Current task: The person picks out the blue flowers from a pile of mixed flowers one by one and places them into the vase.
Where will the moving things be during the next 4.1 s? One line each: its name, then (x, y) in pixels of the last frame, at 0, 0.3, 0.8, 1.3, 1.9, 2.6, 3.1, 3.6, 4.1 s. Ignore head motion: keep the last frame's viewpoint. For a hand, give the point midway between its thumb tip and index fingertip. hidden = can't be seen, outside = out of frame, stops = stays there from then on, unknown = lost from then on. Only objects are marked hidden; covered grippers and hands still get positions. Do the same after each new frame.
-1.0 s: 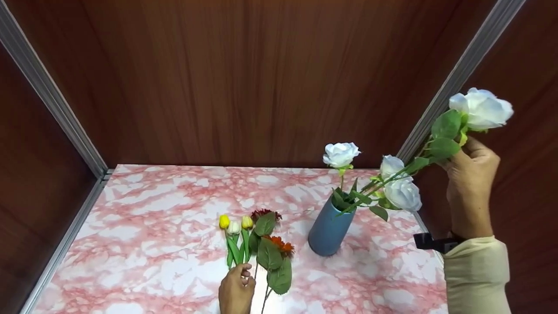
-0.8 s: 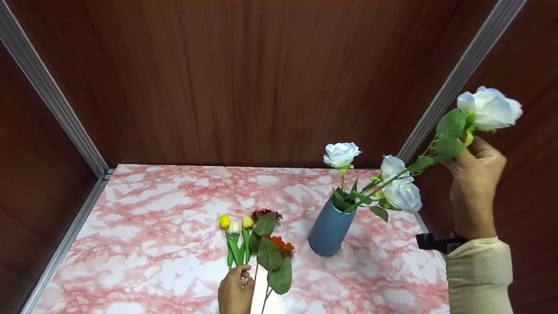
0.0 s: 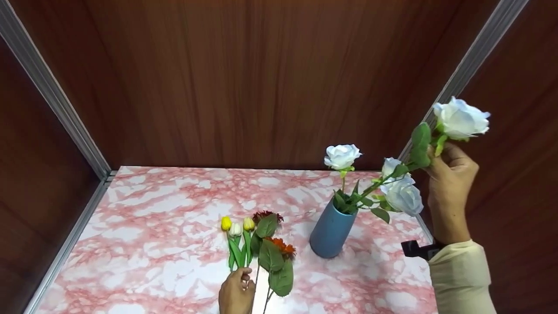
pale blue rose: (459, 122) (443, 124) (413, 134) (393, 146) (373, 164) (373, 174) (371, 179) (359, 178) (357, 178)
right hand: (429, 141) (416, 144) (394, 156) (379, 166) (366, 182) (364, 190) (362, 194) (362, 197) unknown

